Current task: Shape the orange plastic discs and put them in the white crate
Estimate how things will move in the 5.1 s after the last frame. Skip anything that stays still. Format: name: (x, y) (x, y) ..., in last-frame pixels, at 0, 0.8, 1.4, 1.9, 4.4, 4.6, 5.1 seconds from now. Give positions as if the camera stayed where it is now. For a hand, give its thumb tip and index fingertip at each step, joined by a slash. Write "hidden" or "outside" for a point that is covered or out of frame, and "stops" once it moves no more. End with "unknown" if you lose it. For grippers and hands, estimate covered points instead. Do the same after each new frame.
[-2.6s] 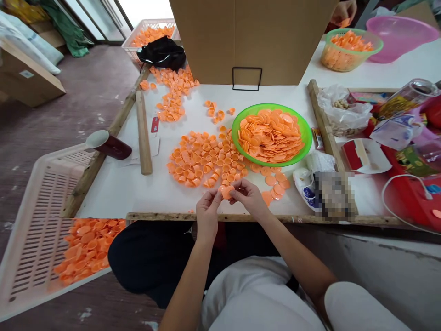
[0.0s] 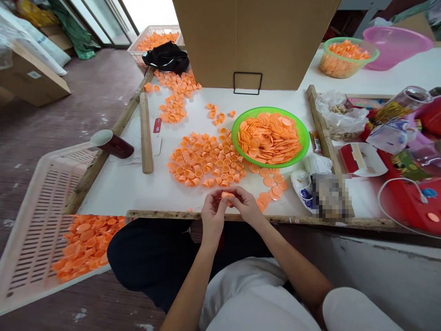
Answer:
white plastic crate: (52, 228) (52, 228) (52, 228) (52, 228) (50, 249) (51, 248) (47, 248)
orange plastic disc: (227, 196) (225, 196) (227, 206) (226, 211) hidden hidden hidden
small orange plastic cup: (225, 196) (223, 196) (225, 207) (224, 212) hidden hidden hidden
left hand: (226, 198)/(223, 192) (221, 198)/(218, 190) (228, 210)/(224, 206) (224, 209)/(223, 210) (134, 225)/(137, 228) (141, 224)/(141, 228) (136, 228)/(131, 230)
right hand: (228, 197)/(224, 192) (225, 201)/(224, 190) (228, 206)/(225, 199) (226, 207)/(223, 203) (230, 195)/(227, 195) stops

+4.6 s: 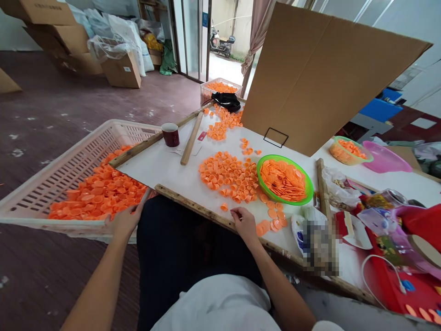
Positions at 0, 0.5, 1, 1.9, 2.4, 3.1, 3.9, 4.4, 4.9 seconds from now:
white plastic crate: (86, 184) (89, 182) (102, 173) stops
orange plastic disc: hidden hidden hidden (255, 210) (232, 213) (230, 219) (226, 221) stops
small orange plastic cup: (224, 208) (224, 208) (224, 208) (223, 208) (228, 214) (228, 219) (224, 222) stops
left hand: (144, 205)/(140, 209) (142, 205)/(136, 205) (218, 203)/(217, 202) (227, 211)/(222, 206) (231, 219)/(225, 211) (229, 218)/(227, 215) (226, 218)/(225, 216) (228, 220)/(225, 214) (230, 224)/(225, 219)
right hand: (234, 212)/(230, 213) (238, 210)/(234, 211) (262, 208)/(259, 197) (253, 214)/(255, 206) (232, 221)/(232, 208) (228, 224)/(228, 213) (225, 223)/(224, 218) (228, 218)/(226, 216) (228, 219)/(227, 221)

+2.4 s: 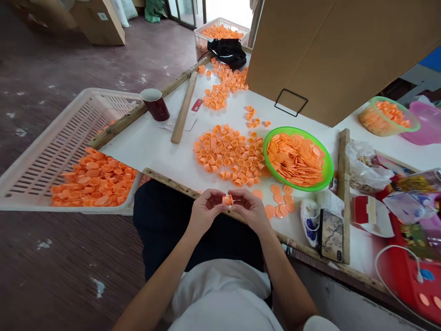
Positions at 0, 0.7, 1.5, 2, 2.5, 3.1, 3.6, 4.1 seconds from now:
orange plastic disc: (230, 200) (228, 204) (224, 206) (225, 204) (224, 205) (226, 205) (188, 187) hidden
small orange plastic cup: (226, 200) (226, 204) (223, 207) (224, 206) (223, 206) (225, 206) (188, 188) hidden
left hand: (229, 206)/(223, 196) (227, 204)/(226, 199) (224, 204)/(223, 200) (227, 206)/(224, 198) (229, 209)/(224, 203) (231, 210)/(225, 198) (186, 184)/(186, 178) (205, 179)/(205, 175)
right hand: (230, 209)/(230, 194) (226, 210)/(226, 199) (224, 208)/(222, 203) (226, 205)/(225, 200) (226, 204)/(226, 205) (228, 201)/(226, 201) (231, 201)/(230, 193) (276, 194)/(275, 190)

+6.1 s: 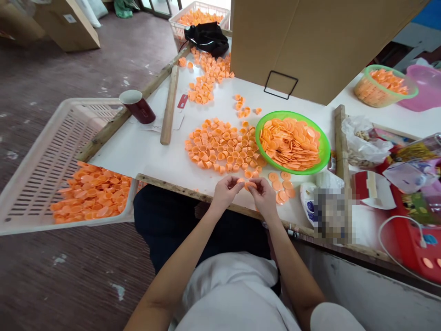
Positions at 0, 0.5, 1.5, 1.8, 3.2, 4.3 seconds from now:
orange plastic disc: (249, 185) (250, 185) (245, 187) (244, 187) (239, 192) (239, 191)
small orange plastic cup: (241, 181) (241, 181) (239, 184) (239, 185) (236, 191) (237, 193)
left hand: (245, 183)/(241, 183) (245, 184)/(241, 184) (240, 186)/(240, 188) (239, 185)/(240, 187) (236, 189)/(238, 193) (236, 193)/(239, 194)
right hand: (249, 185)/(250, 182) (250, 186)/(251, 182) (245, 188)/(247, 183) (245, 187)/(246, 182) (239, 192)/(240, 189) (238, 196)/(240, 190)

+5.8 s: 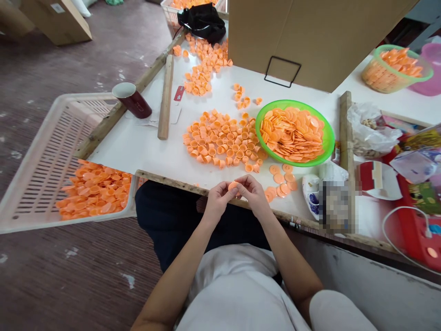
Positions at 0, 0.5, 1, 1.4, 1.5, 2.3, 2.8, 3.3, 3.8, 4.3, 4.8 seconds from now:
orange plastic disc: (233, 187) (219, 179) (190, 168) (230, 188) (231, 189) (234, 212) (225, 201) hidden hidden hidden hidden
small orange plastic cup: (232, 188) (218, 181) (190, 170) (229, 187) (230, 187) (232, 207) (224, 198) hidden hidden hidden hidden
orange plastic disc: hidden hidden hidden hidden hidden hidden hidden (273, 194) (268, 195) (253, 188) (251, 189)
small orange plastic cup: hidden hidden hidden hidden hidden hidden hidden hidden (247, 175) (245, 184) (246, 185)
left hand: (238, 189)/(237, 188) (221, 177)/(220, 172) (190, 167)/(190, 165) (230, 193)/(228, 184) (230, 194)/(228, 187) (233, 219)/(230, 205) (214, 195)/(215, 193) unknown
right hand: (236, 185)/(237, 184) (237, 183)/(236, 180) (236, 183)/(235, 183) (234, 193)/(234, 185) (234, 192)/(233, 188) (243, 211)/(232, 199) (229, 198)/(229, 197) (273, 195)/(272, 188) (265, 197)/(268, 196) (254, 188)/(257, 188) (252, 189)/(248, 183)

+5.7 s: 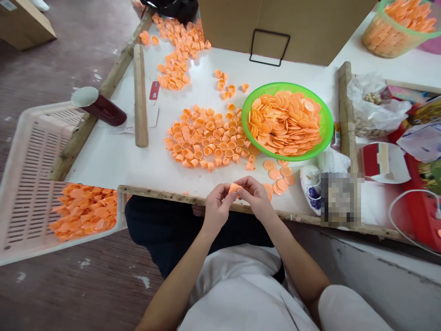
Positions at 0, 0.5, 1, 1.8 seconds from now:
left hand: (237, 192)/(237, 192) (233, 187)/(228, 201) (234, 189)/(233, 194) (234, 196)/(233, 192)

